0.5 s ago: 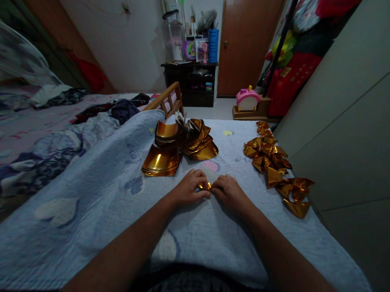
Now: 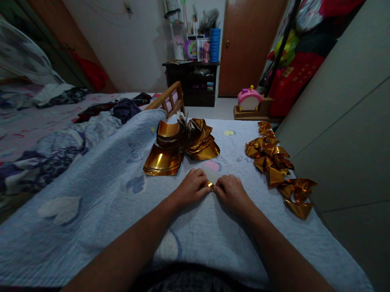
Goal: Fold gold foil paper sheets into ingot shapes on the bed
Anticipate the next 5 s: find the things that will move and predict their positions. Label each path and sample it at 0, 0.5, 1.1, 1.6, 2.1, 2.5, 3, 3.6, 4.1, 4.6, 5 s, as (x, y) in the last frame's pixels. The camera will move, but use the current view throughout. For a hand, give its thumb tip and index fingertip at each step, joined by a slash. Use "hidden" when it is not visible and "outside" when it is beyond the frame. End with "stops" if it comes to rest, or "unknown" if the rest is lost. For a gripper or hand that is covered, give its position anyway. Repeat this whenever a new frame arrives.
gold foil sheet with white backing: (211, 183) (211, 184) (212, 184) (212, 185) (212, 184) (212, 184) (213, 185) (210, 181) (209, 178) (209, 174) (213, 173)
left hand: (211, 188)/(207, 191) (209, 188)/(207, 190) (210, 188)/(209, 188) (211, 188)/(208, 188) (210, 187)/(208, 188) (210, 187)/(208, 188) (210, 187)/(208, 188) (208, 188)/(212, 170) (209, 187)/(210, 164) (213, 181)/(209, 172) (208, 180)/(206, 161)
right hand: (216, 186)/(217, 190) (215, 186)/(217, 190) (214, 185)/(217, 189) (215, 186)/(218, 189) (215, 185)/(217, 188) (213, 185)/(218, 182) (219, 186)/(220, 178) (215, 187)/(220, 178) (214, 188)/(215, 181) (217, 179)/(218, 175) (218, 177)/(220, 169)

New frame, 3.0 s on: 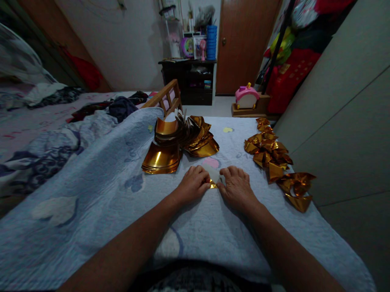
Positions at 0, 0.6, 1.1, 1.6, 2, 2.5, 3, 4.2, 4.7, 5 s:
gold foil sheet with white backing: (213, 182) (210, 178) (209, 175) (209, 171) (213, 170) (216, 172) (217, 178) (217, 183) (214, 181) (214, 180)
left hand: (210, 184)/(208, 185) (208, 186)/(212, 167) (209, 184)/(210, 160) (213, 178)/(209, 169) (208, 176)/(205, 158) (205, 183)/(214, 175) (212, 189)/(213, 189) (215, 192)/(218, 190) (211, 189)/(211, 191) (212, 188)/(212, 191)
right hand: (219, 183)/(220, 175) (215, 184)/(220, 175) (214, 185)/(215, 178) (217, 175)/(218, 171) (218, 173)/(220, 165) (223, 170)/(232, 164) (223, 176)/(223, 169) (214, 198)/(216, 186) (218, 193)/(215, 190) (216, 186)/(215, 190)

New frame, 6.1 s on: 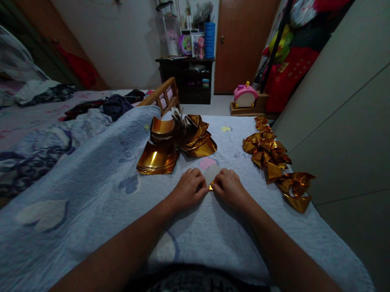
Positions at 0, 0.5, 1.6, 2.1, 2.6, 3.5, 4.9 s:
left hand: (207, 189)/(204, 190) (207, 188)/(205, 190) (209, 188)/(207, 187) (210, 188)/(211, 184) stops

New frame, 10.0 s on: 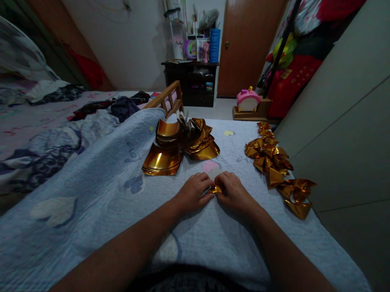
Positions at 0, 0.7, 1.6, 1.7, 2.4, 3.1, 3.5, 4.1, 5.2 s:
left hand: (213, 195)/(214, 190) (212, 185)/(213, 187) (209, 182)/(210, 184) (208, 181)/(210, 184) (209, 187)/(209, 189) (209, 190)/(208, 192) (208, 190)/(209, 191) (215, 198)/(210, 192) (213, 196)/(214, 172)
right hand: (221, 192)/(216, 187) (229, 188)/(223, 181) (226, 184)/(220, 183) (227, 185)/(220, 184) (225, 184)/(221, 183) (226, 186)/(219, 187) (226, 186)/(219, 187) (228, 182)/(223, 181) (223, 185)/(219, 176)

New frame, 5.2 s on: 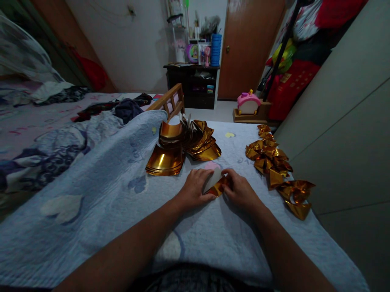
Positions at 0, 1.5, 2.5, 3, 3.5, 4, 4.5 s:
left hand: (215, 197)/(216, 173) (214, 186)/(215, 168) (214, 188)/(212, 183) (212, 181)/(217, 181) (212, 187)/(216, 187) (211, 188)/(211, 189) (211, 189)/(210, 188)
right hand: (224, 186)/(220, 177) (216, 183)/(221, 175) (221, 180)/(225, 180) (218, 193)/(213, 185) (215, 192)/(212, 194) (213, 189)/(210, 189) (214, 187)/(216, 189)

